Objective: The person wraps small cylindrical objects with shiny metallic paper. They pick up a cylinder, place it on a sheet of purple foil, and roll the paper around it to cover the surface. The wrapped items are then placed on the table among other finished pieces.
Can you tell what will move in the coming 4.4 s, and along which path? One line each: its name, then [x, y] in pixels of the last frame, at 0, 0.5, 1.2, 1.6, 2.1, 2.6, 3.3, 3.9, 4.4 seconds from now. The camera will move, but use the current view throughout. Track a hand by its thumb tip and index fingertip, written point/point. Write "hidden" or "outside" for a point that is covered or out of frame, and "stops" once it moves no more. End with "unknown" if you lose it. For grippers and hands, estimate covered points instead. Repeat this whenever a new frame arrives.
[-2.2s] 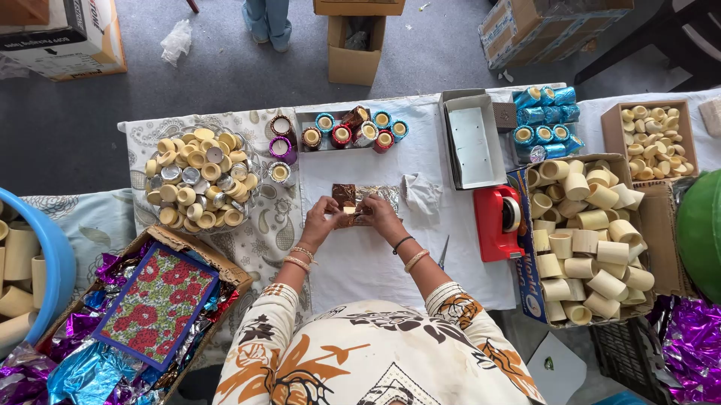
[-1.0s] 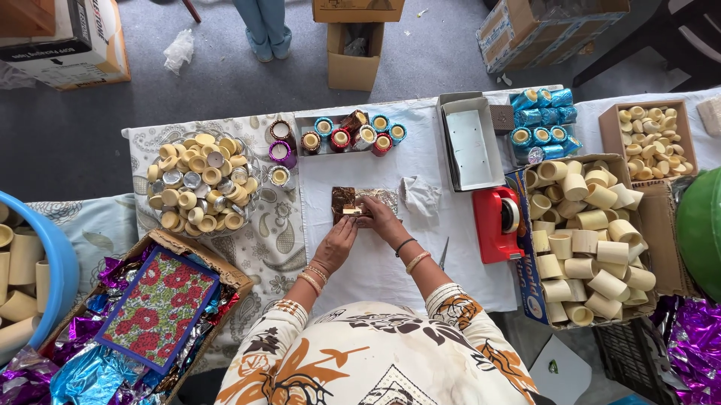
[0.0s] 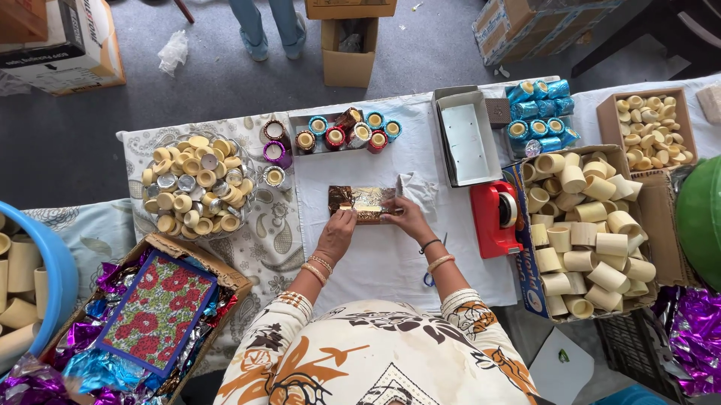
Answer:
right hand: [381, 216]/[383, 205] [395, 210]/[397, 205] [518, 237]/[520, 235] [513, 238]/[517, 238] [520, 243]/[525, 239] [520, 251]/[529, 251] [518, 249]/[515, 251] [496, 264]/[499, 265] [365, 215]/[368, 209]

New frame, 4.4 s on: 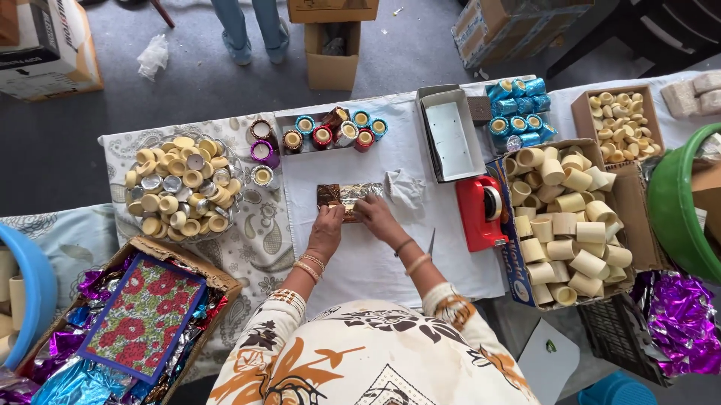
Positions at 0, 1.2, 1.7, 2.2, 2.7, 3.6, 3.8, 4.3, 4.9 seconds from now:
left hand: [335, 219]/[343, 209] [335, 218]/[342, 206] [335, 219]/[342, 210] [334, 219]/[343, 208] [333, 219]/[341, 205] [336, 219]/[342, 214] [335, 218]/[341, 211] [336, 218]/[342, 199] [322, 215]/[325, 202]
right hand: [355, 213]/[358, 207] [355, 204]/[361, 195] [381, 188]/[377, 180] [341, 191]/[340, 182] [345, 202]/[343, 199] [349, 203]/[344, 199] [349, 203]/[344, 200] [350, 216]/[346, 211] [357, 221]/[344, 207]

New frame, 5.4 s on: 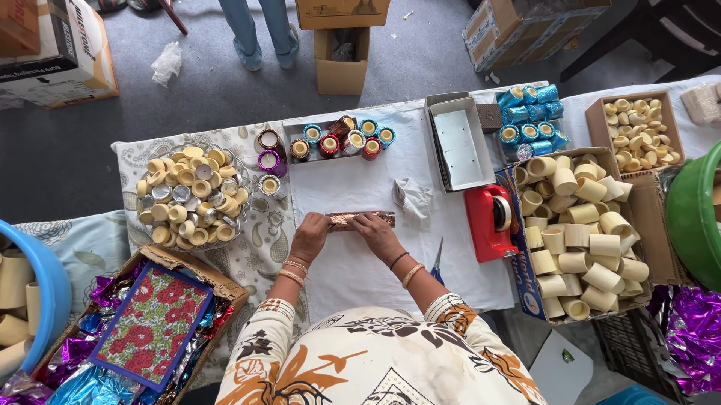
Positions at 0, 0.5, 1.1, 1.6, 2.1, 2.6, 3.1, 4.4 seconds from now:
left hand: [326, 224]/[330, 220] [329, 226]/[324, 211] [340, 232]/[346, 216] [340, 231]/[344, 217] [340, 230]/[345, 216] [342, 229]/[346, 217] stops
right hand: [362, 230]/[350, 218] [363, 230]/[350, 217] [360, 230]/[349, 217] [365, 228]/[360, 222] [495, 229]/[496, 230] [504, 238]/[508, 238] [511, 247]/[521, 241] [373, 213]/[373, 215]

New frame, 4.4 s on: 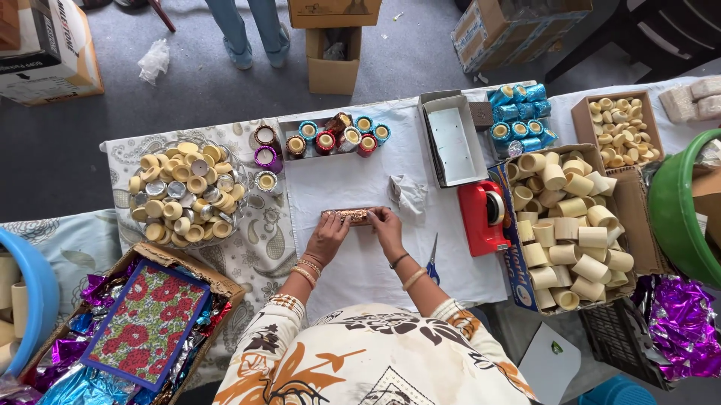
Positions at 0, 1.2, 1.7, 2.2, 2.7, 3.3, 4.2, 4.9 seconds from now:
left hand: [339, 229]/[347, 216] [337, 227]/[344, 212] [338, 225]/[345, 211] [339, 226]/[346, 214] [338, 224]/[344, 214] [355, 216]/[370, 204] stops
right hand: [369, 211]/[368, 213] [350, 213]/[349, 214] [346, 215]/[344, 214] [347, 218]/[355, 209] [362, 222]/[374, 214] [377, 211]/[384, 198] [397, 209]/[398, 205] [499, 227]/[508, 222]

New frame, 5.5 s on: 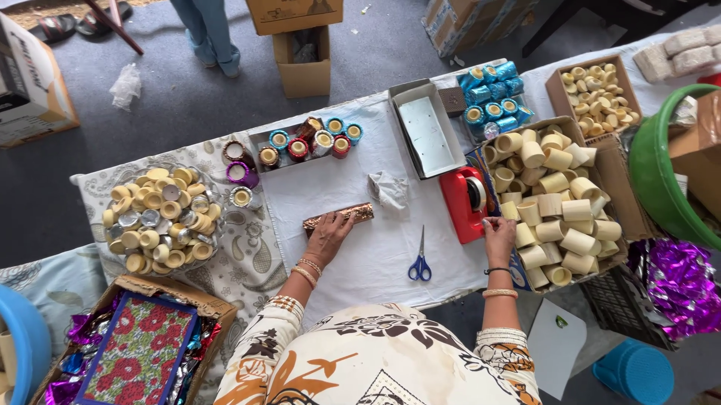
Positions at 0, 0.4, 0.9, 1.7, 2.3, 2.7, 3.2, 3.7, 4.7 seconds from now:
left hand: [338, 228]/[352, 212] [335, 228]/[352, 213] [337, 229]/[351, 213] [340, 230]/[348, 217] [341, 231]/[348, 219] [339, 230]/[350, 212] [338, 229]/[350, 210] [339, 230]/[345, 201] [339, 218]/[337, 207]
right hand: [483, 220]/[487, 220] [488, 226]/[491, 224] [485, 238]/[485, 238] [393, 236]/[393, 236] [355, 215]/[354, 214] [355, 216]/[363, 212] [357, 223]/[367, 217] [356, 235]/[363, 230] [345, 229]/[341, 205]

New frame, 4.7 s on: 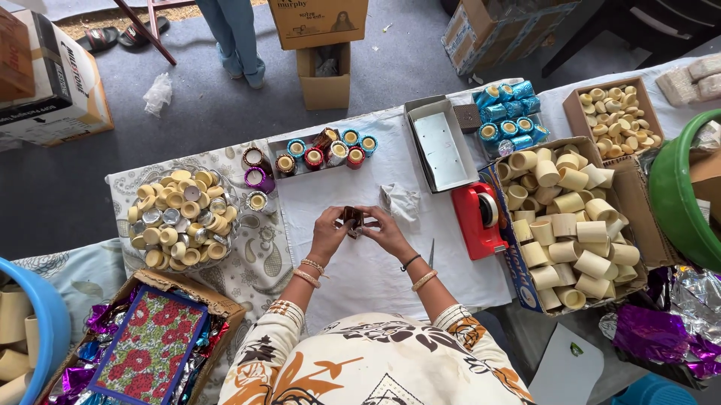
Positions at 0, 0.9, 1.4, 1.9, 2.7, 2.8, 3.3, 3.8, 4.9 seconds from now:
right hand: [356, 232]/[354, 207] [359, 222]/[365, 206] [358, 222]/[365, 209] [361, 217]/[365, 204] [357, 218]/[351, 205] [356, 217]/[353, 206] [356, 218]/[353, 206] [358, 215]/[356, 207] [362, 219]/[352, 207]

